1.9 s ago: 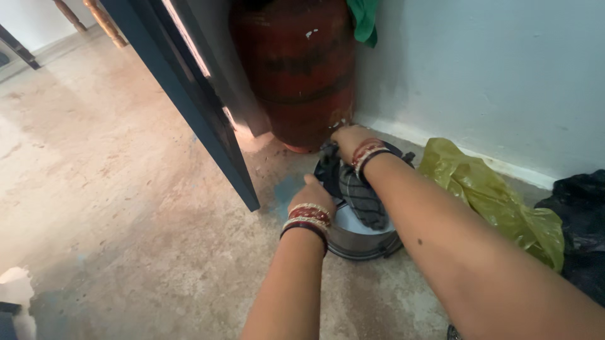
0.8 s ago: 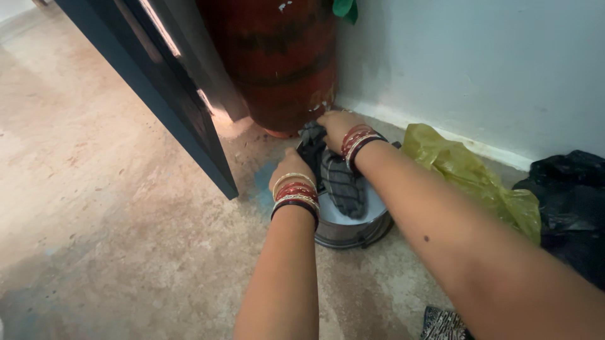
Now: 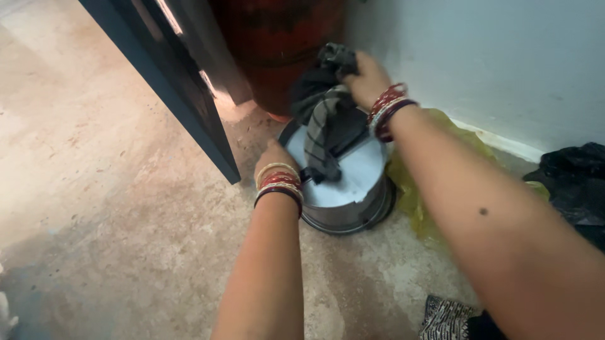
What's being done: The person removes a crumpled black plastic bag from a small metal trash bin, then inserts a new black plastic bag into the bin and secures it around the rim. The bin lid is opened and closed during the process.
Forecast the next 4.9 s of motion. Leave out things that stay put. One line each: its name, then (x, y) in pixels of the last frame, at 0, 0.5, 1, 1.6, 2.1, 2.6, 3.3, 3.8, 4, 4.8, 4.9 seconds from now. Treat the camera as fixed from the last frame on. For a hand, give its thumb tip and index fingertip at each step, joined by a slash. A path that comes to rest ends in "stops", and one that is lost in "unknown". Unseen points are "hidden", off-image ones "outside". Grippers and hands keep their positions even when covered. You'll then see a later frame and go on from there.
gray pedal trash bin with black lid: (340, 182) (339, 181) (339, 183) (340, 183) (342, 182) (341, 182) (338, 178) (335, 178) (340, 179) (328, 167) (332, 164)
dark striped cloth: (323, 106) (330, 142) (337, 134) (331, 136) (330, 137) (337, 136) (332, 137) (331, 132) (331, 136) (345, 126) (351, 122)
left hand: (281, 155)/(275, 149) (284, 154)/(280, 150) (287, 153)/(282, 147) (284, 154)/(279, 147) (283, 157)/(277, 151) (290, 153)/(283, 146) (285, 155)/(278, 148) (283, 155)/(277, 148) (284, 156)/(279, 147) (326, 150)/(324, 122) (339, 150)/(331, 120)
right hand: (342, 81)/(342, 69) (352, 112)/(342, 101) (355, 109)/(349, 96) (353, 119)/(349, 105) (355, 117)/(341, 106) (361, 117)/(358, 107) (356, 118)/(361, 112) (362, 118)/(355, 102) (359, 118)/(361, 113) (346, 148)/(353, 122) (354, 159)/(368, 134)

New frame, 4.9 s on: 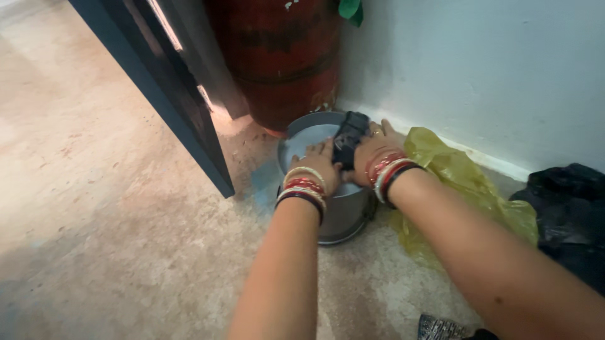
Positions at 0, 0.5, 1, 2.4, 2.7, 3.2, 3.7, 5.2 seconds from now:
gray pedal trash bin with black lid: (329, 179) (332, 179) (329, 180) (324, 181) (313, 178) (299, 177) (305, 163) (283, 201)
dark striped cloth: (349, 138) (360, 141) (340, 175) (360, 150) (343, 200) (353, 191) (336, 160) (345, 232)
left hand: (336, 165)/(329, 136) (344, 170)/(336, 140) (328, 161)/(339, 147) (327, 165)/(328, 149) (317, 161)/(315, 146) (305, 171)/(287, 157) (282, 197)/(277, 197) (306, 163)/(301, 160)
right hand: (351, 175)/(365, 150) (363, 165)/(364, 153) (338, 223)/(336, 204) (363, 133)/(358, 123) (355, 191)/(368, 179) (378, 177)/(377, 182) (380, 91)/(352, 108) (328, 213)/(335, 198)

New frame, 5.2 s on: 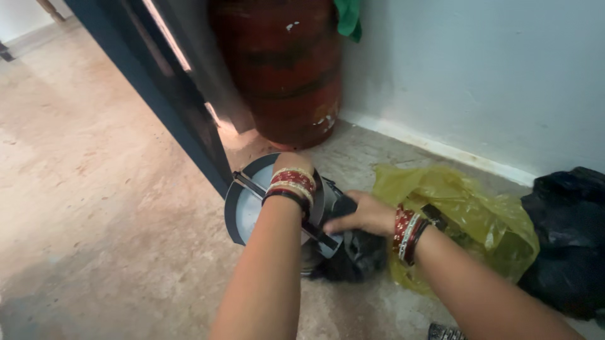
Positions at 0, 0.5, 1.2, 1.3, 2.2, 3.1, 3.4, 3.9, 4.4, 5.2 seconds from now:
dark striped cloth: (348, 241) (352, 210) (362, 232) (359, 232) (358, 237) (362, 242) (365, 239) (361, 248) (352, 235) (355, 236)
left hand: (310, 175)/(305, 172) (316, 193)/(323, 177) (316, 212)/(324, 191) (317, 212)/(326, 192) (324, 213)/(330, 191) (326, 212)/(331, 190) (326, 211)/(331, 189) (326, 207)/(330, 185) (323, 206)/(326, 183) (298, 220)/(295, 212)
right hand: (331, 224)/(338, 209) (342, 190)/(349, 179) (359, 212)/(344, 198) (363, 210)/(345, 199) (367, 210)/(348, 199) (370, 208)/(344, 198) (375, 210)/(345, 194) (346, 213)/(346, 202) (329, 216)/(342, 185) (341, 208)/(341, 179)

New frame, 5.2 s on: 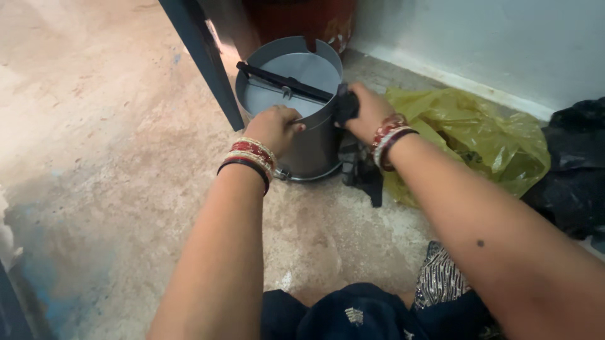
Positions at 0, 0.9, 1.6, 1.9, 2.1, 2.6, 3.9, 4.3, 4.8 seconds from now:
gray pedal trash bin with black lid: (294, 109) (290, 111) (292, 112) (299, 106) (299, 97) (301, 104) (294, 104) (305, 103) (295, 138)
dark striped cloth: (358, 151) (352, 152) (357, 154) (360, 149) (360, 139) (370, 138) (359, 120) (369, 76) (347, 20)
left hand: (301, 125)/(298, 119) (307, 132)/(287, 130) (316, 124)/(294, 125) (323, 110)/(300, 110) (323, 99)/(302, 100) (288, 114)/(285, 99) (296, 82)/(288, 77) (232, 116)/(241, 120) (233, 158)/(244, 165)
right hand: (346, 121)/(349, 90) (332, 121)/(351, 102) (339, 110)/(354, 91) (346, 100)/(358, 80) (349, 92)/(362, 74) (376, 81)/(371, 66) (370, 102)/(380, 98) (391, 48)/(386, 42) outside

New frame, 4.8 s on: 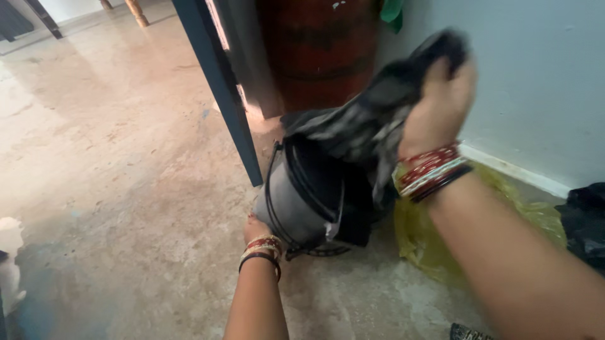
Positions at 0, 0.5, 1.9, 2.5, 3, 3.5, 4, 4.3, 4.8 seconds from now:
gray pedal trash bin with black lid: (312, 196) (303, 198) (321, 176) (321, 171) (311, 169) (313, 166) (310, 169) (311, 169) (307, 165)
dark striped cloth: (378, 113) (306, 172) (366, 139) (363, 147) (365, 163) (367, 160) (365, 160) (364, 167) (358, 151)
left hand: (250, 214)/(259, 220) (262, 216)/(271, 217) (365, 199)/(332, 127) (347, 151)/(323, 127) (341, 145)/(319, 126) (342, 141)/(316, 125) (339, 142)/(314, 125) (340, 140)/(315, 125) (319, 133)/(311, 126)
right hand: (423, 65)/(414, 55) (288, 194)/(284, 175) (372, 149)/(384, 138) (371, 156)/(378, 141) (373, 158)/(367, 148) (375, 153)/(365, 139) (375, 160)/(366, 143) (378, 169)/(368, 155) (375, 160)/(359, 145)

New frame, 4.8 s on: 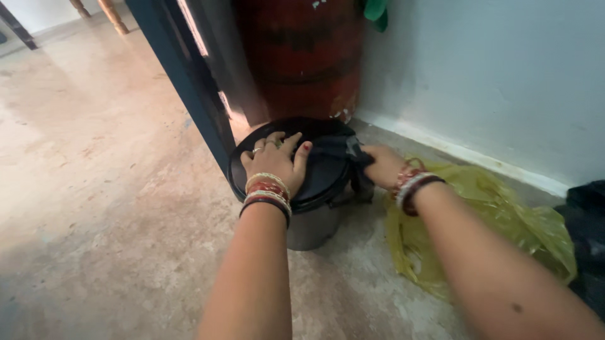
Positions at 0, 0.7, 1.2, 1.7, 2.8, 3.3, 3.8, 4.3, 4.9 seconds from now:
gray pedal trash bin with black lid: (295, 178) (294, 179) (297, 179) (294, 179) (289, 175) (293, 176) (289, 176) (284, 171) (292, 176)
dark striped cloth: (350, 159) (347, 159) (361, 190) (342, 156) (325, 167) (322, 164) (301, 168) (312, 162) (351, 185)
left hand: (306, 144)/(298, 135) (307, 142)/(293, 135) (308, 143)/(294, 136) (309, 140)/(291, 137) (293, 136)/(283, 127) (304, 137)/(264, 117) (282, 137)/(235, 113) (270, 138)/(233, 113) (268, 206)/(295, 151)
right hand: (369, 169)/(351, 153) (364, 174)/(354, 164) (366, 182)/(361, 164) (361, 166)/(353, 146) (320, 115)/(338, 99) (318, 164)/(306, 139) (298, 180)/(275, 166) (299, 142)/(292, 122) (364, 190)/(358, 157)

